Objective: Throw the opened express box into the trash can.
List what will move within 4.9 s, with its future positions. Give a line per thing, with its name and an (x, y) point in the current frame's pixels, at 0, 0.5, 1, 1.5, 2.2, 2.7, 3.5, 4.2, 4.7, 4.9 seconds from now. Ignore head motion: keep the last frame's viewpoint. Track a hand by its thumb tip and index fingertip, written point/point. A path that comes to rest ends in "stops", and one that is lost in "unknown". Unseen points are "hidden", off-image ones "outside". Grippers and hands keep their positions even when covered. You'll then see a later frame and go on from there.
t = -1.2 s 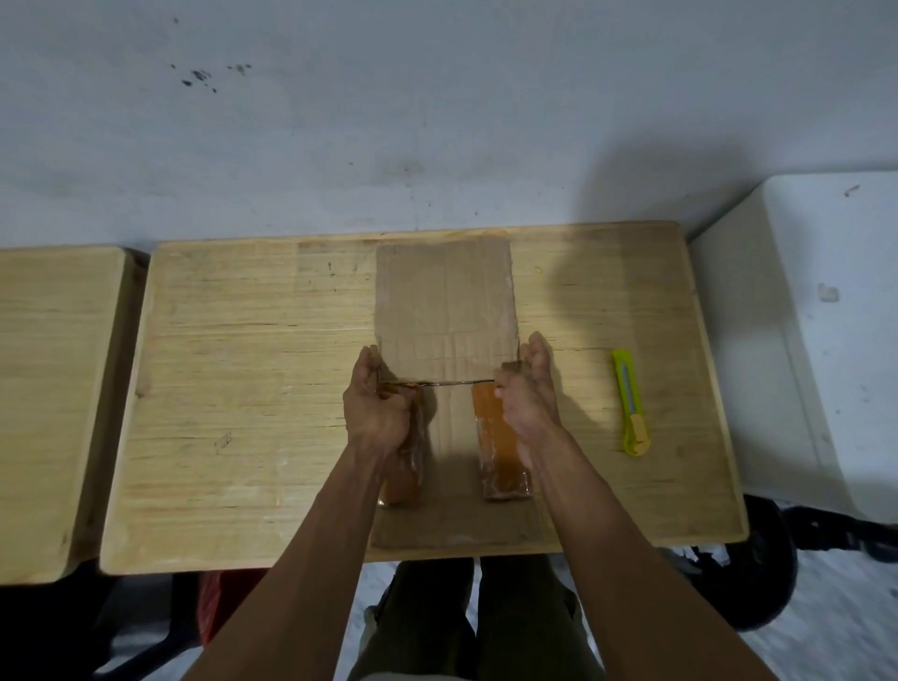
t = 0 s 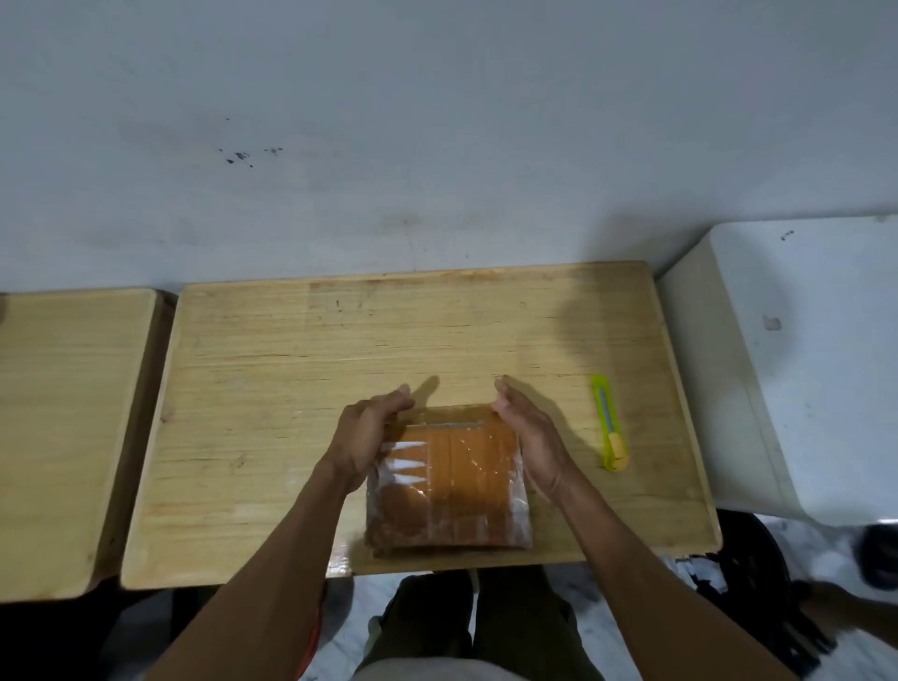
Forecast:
brown taped cardboard box: (448, 480) (452, 485) (453, 485) (452, 433) (451, 417) (451, 417) (452, 422) (640, 566) outside outside
left hand: (410, 386)/(418, 407) (425, 429)/(423, 417) (425, 442)/(417, 414) (434, 406)/(416, 370) (433, 406)/(405, 370) (433, 406)/(406, 370) (429, 405)/(405, 377) (632, 504)/(608, 437) outside outside
right hand: (495, 397)/(492, 379) (467, 433)/(480, 397) (468, 453)/(480, 420) (470, 413)/(485, 375) (466, 409)/(488, 369) (462, 407)/(484, 366) (468, 407)/(498, 378) (689, 533)/(744, 502) outside outside

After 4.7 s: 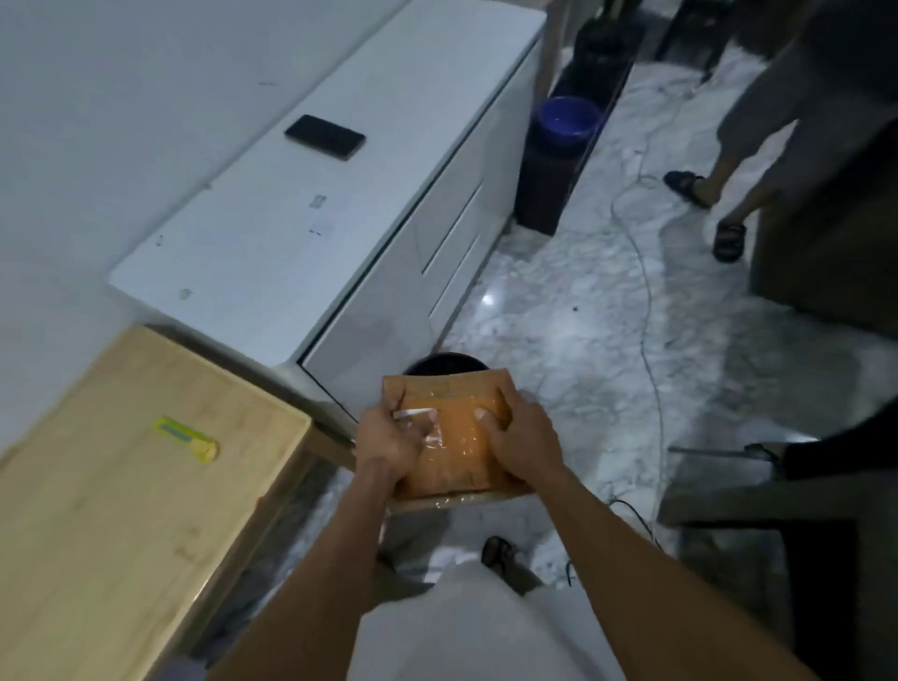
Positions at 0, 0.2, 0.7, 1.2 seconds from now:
brown taped cardboard box: (453, 438) (466, 436) (443, 406) (441, 362)
left hand: (433, 411)/(399, 386) (454, 419)/(423, 392) (429, 395)/(410, 380) (436, 365)/(408, 355)
right hand: (479, 408)/(503, 371) (498, 405)/(521, 377) (464, 384)/(484, 370) (460, 350)/(484, 349)

